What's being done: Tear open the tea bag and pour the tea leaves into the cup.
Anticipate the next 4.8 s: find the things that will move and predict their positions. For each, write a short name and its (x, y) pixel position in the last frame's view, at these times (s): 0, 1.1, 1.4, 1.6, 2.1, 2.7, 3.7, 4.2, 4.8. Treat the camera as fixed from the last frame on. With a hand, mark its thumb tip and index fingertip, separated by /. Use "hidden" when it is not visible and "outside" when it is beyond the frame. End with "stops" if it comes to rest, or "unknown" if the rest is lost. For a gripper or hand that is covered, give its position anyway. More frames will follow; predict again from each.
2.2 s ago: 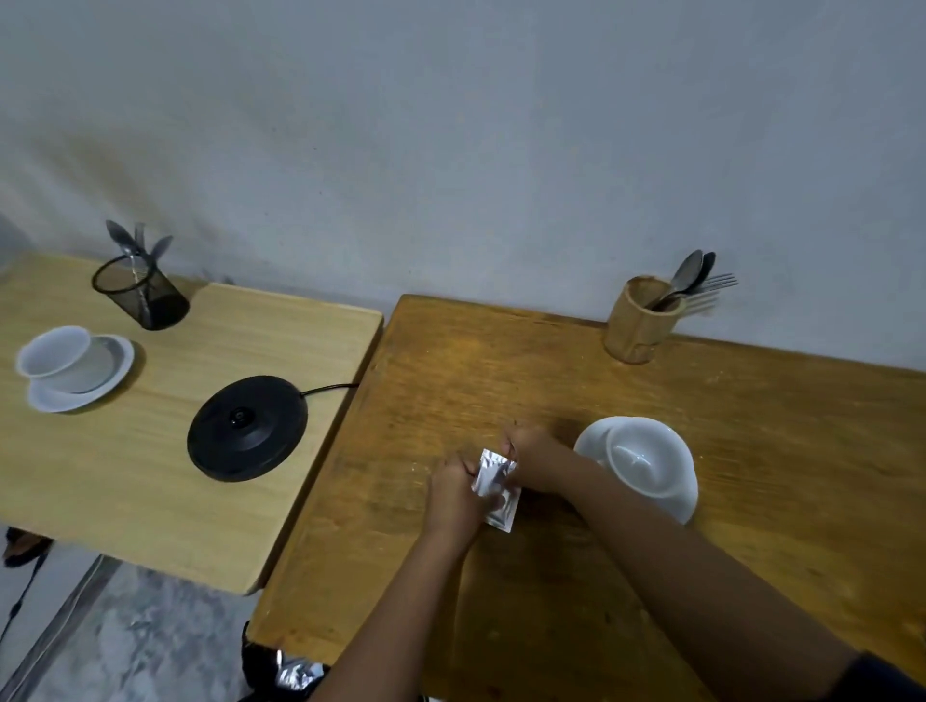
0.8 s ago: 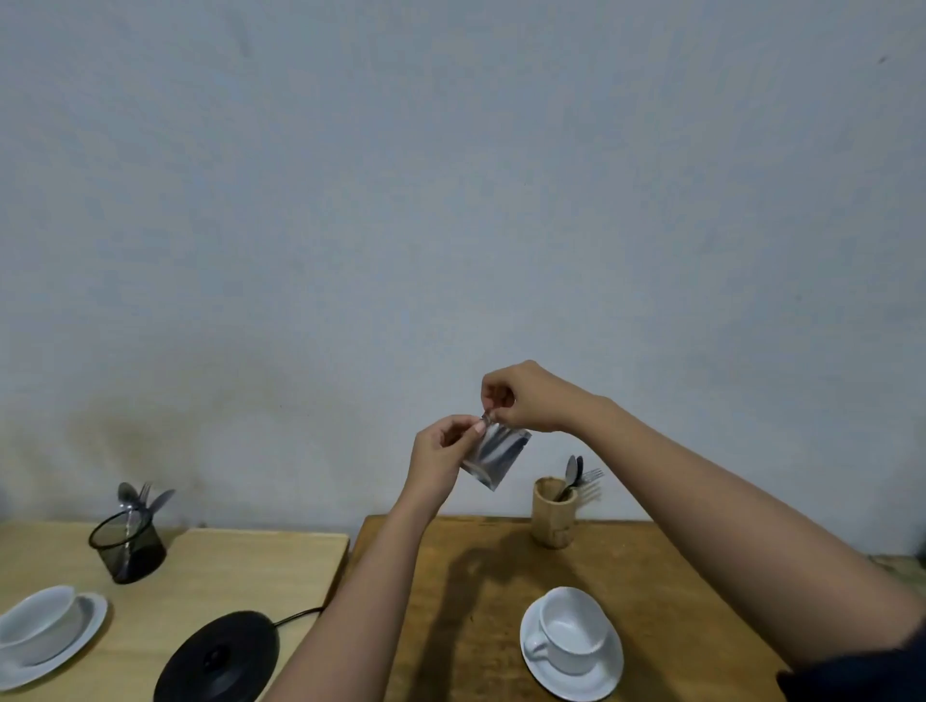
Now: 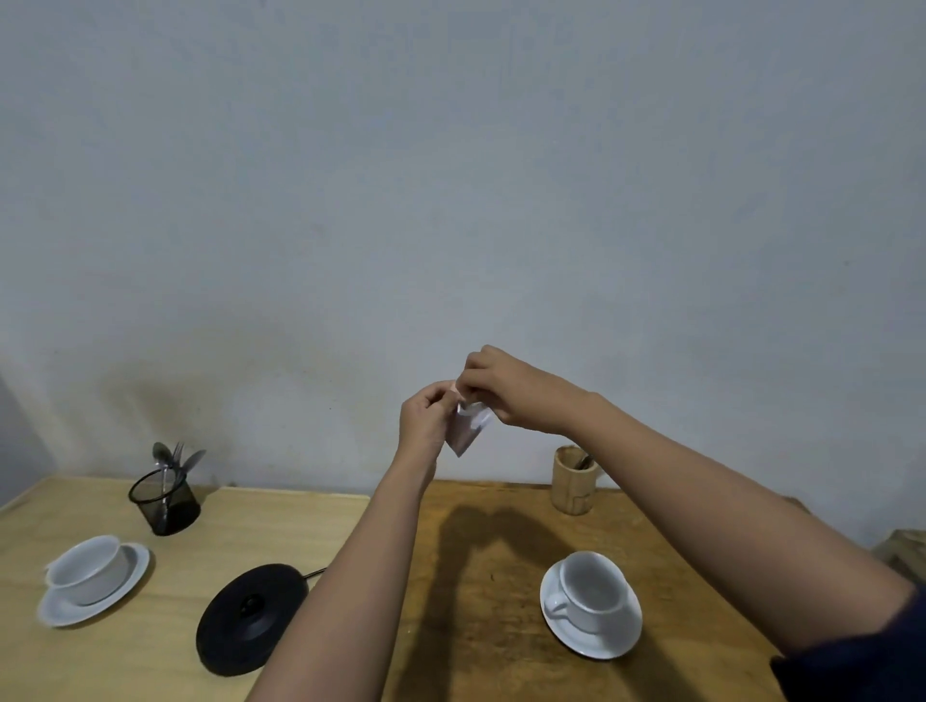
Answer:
silver foil tea sachet: (467, 426) (385, 486) (387, 527) (402, 530) (545, 496) (630, 508) (596, 552) (598, 560) (598, 561)
narrow silver foil strip: hidden (469, 616) (467, 656) (469, 656) (482, 651) stops
left hand: (458, 392)/(470, 395) (370, 464)/(373, 460) (371, 504)/(380, 503) (387, 505)/(397, 505) (532, 468)/(536, 466) (610, 510)/(606, 498) (577, 558)/(574, 557) (581, 551)/(583, 557) (587, 549)/(584, 563)
right hand: (481, 390)/(469, 401) (483, 586)/(473, 589) (483, 632)/(474, 636) (480, 622)/(472, 621) (543, 541)/(541, 521) (649, 513)/(645, 518) (597, 539)/(592, 542) (608, 545)/(603, 548) (612, 551)/(608, 554)

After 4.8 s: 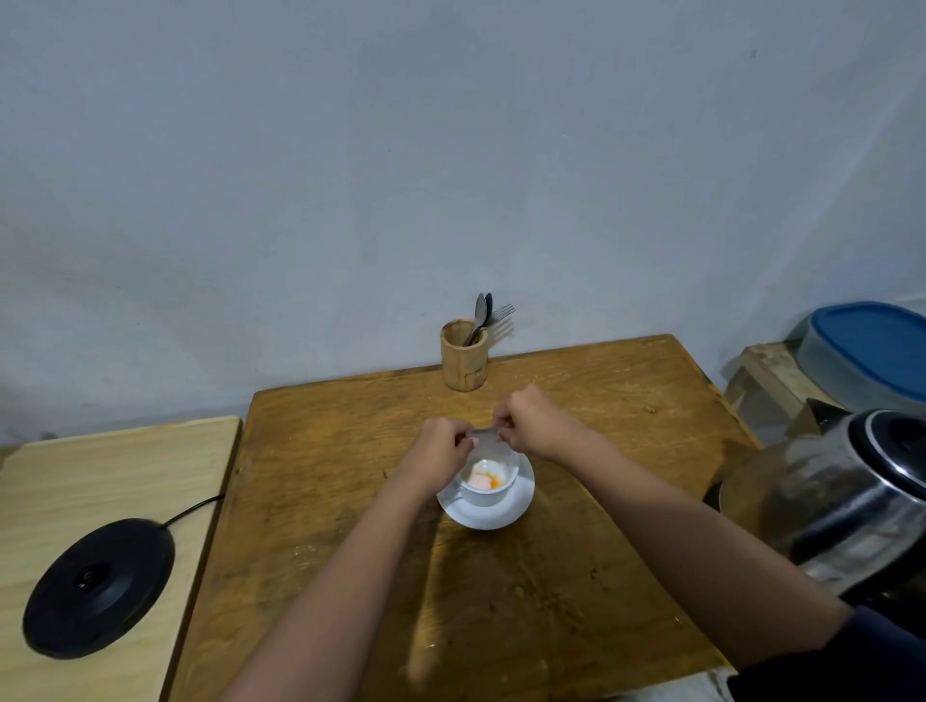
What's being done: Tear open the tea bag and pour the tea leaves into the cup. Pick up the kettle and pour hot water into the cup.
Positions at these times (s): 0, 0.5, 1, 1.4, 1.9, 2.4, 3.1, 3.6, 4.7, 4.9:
silver foil tea sachet: (488, 446) (486, 438) (453, 436) (358, 534) (369, 572) (372, 575) (360, 574) stops
steel electric kettle with black handle: (831, 507) (831, 507) (831, 507) (831, 507) (831, 507) (831, 507) (831, 507) (867, 521) (644, 441) (607, 449)
left hand: (475, 435)/(473, 450) (473, 435)/(476, 440) (442, 442)/(447, 449) (342, 536)/(340, 539) (346, 580)/(348, 552) (346, 593)/(351, 570) (450, 477)/(454, 483) (451, 478)/(454, 485) (451, 486)/(458, 491) (454, 485)/(458, 489)
right hand: (501, 433)/(498, 435) (502, 438)/(511, 447) (471, 431)/(459, 429) (374, 520)/(360, 507) (387, 576)/(377, 551) (397, 575)/(379, 546) outside outside (716, 336)/(718, 382) (629, 341)/(653, 377)

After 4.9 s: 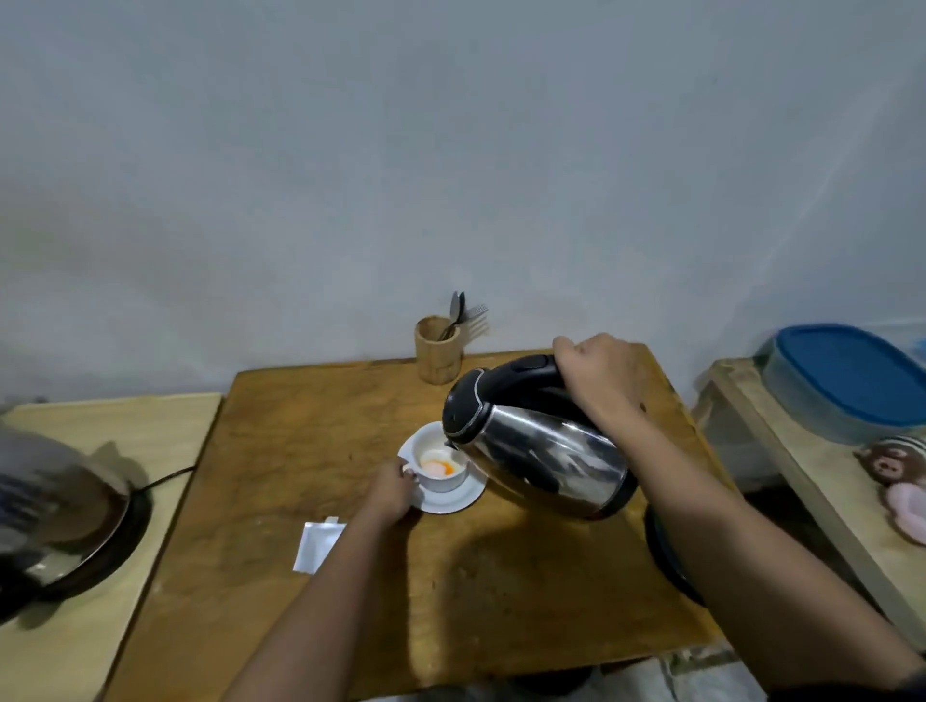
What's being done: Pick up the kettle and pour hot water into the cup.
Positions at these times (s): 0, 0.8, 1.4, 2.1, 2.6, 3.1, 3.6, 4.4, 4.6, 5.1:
steel electric kettle with black handle: (538, 441) (529, 420) (535, 420) (542, 414) (543, 414) (542, 415) (540, 419) (540, 412) stops
right hand: (565, 343)/(581, 377) (497, 326)/(515, 352) (501, 327)/(519, 353) (503, 322)/(519, 349) (500, 324)/(515, 350) (499, 327)/(516, 352) (497, 327)/(515, 354) (497, 322)/(513, 349) stops

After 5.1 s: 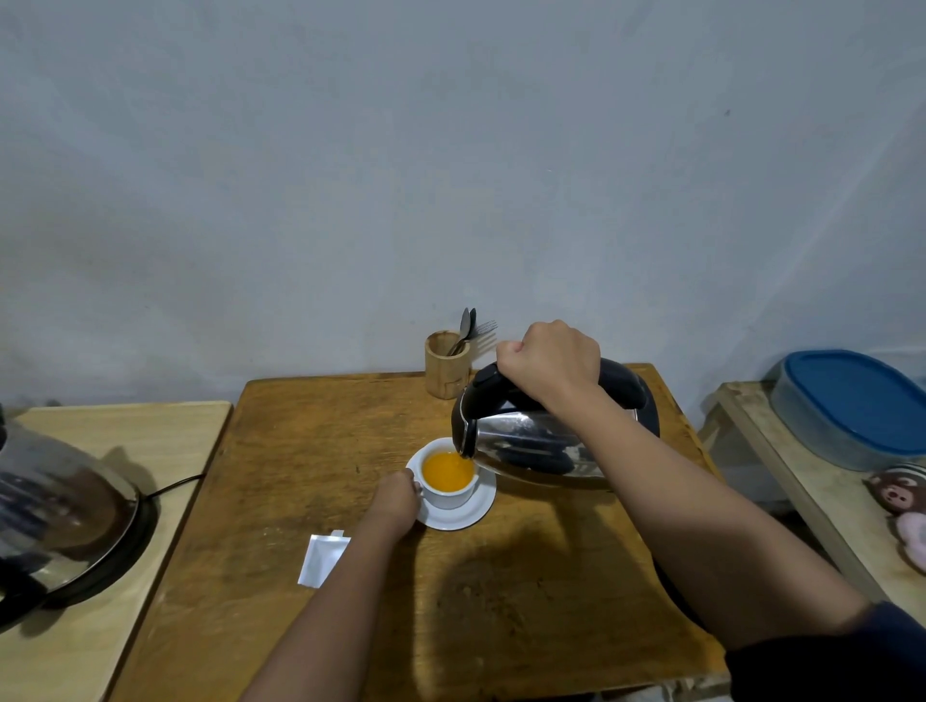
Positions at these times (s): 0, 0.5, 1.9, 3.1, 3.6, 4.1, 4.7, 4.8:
steel electric kettle with black handle: (551, 427) (552, 422) (580, 460) (758, 534) (771, 545) (767, 546) (765, 534) (765, 534)
right hand: (515, 337)/(533, 365) (515, 333)/(533, 362) (679, 375)/(661, 411) outside outside outside/(913, 632) (911, 547)/(916, 522) (840, 496)/(838, 471)

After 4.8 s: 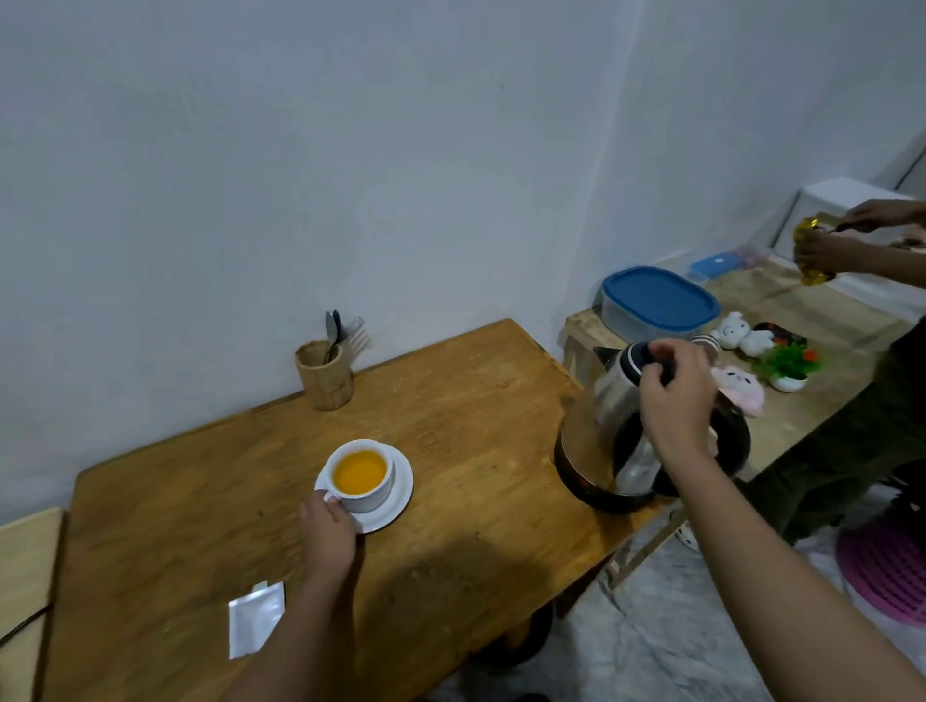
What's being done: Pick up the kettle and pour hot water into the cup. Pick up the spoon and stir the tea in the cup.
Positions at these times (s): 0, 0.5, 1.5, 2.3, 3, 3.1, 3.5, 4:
metal spoon: (331, 339) (331, 339) (331, 324) (319, 287) (377, 383) (374, 396) (354, 439) (360, 445)
right hand: (658, 363)/(652, 346) (368, 363)/(359, 364) (316, 345)/(313, 352) (330, 290)/(327, 291) (374, 374)/(372, 363) (373, 388)/(372, 373) (348, 435)/(344, 434) (353, 435)/(349, 438)

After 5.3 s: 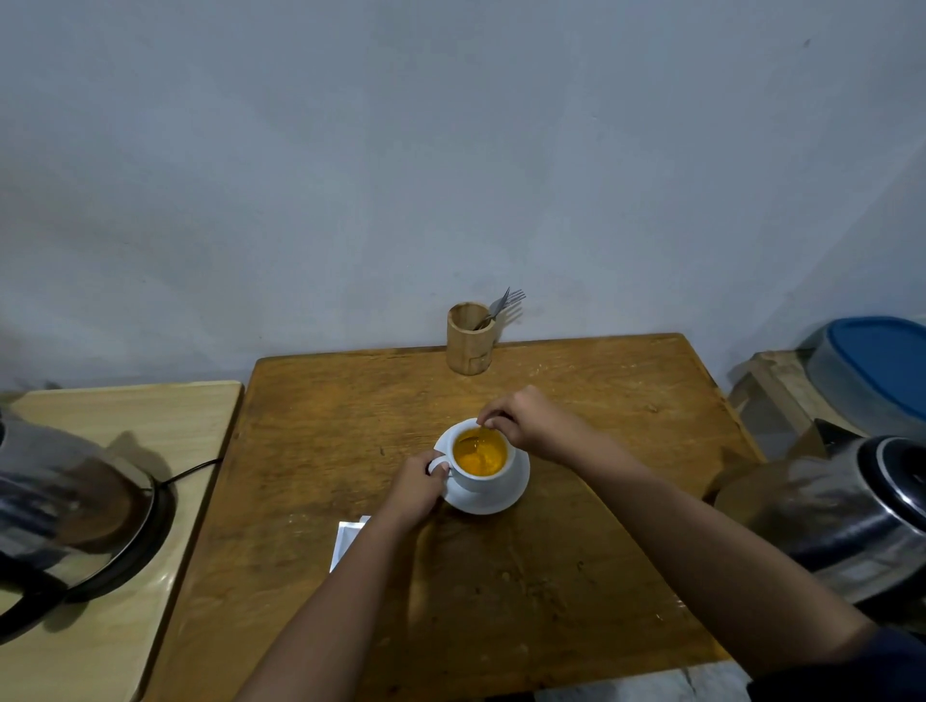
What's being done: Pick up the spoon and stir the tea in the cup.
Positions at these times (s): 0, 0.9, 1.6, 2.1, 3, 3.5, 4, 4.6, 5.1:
metal spoon: (483, 430) (482, 424) (477, 431) (479, 436) (475, 428) (487, 438) (495, 421) (565, 410) (574, 476)
left hand: (444, 461)/(454, 458) (444, 461)/(456, 462) (445, 461)/(457, 464) (445, 461)/(458, 465) (444, 461)/(456, 469) (445, 460)/(458, 464) (445, 460)/(459, 464) (441, 461)/(440, 452) (442, 460)/(438, 449)
right hand: (487, 417)/(475, 419) (484, 409)/(476, 417) (478, 411)/(470, 416) (478, 420)/(472, 423) (472, 416)/(466, 419) (487, 421)/(481, 424) (498, 408)/(487, 408) (609, 416)/(602, 412) (596, 512)/(591, 502)

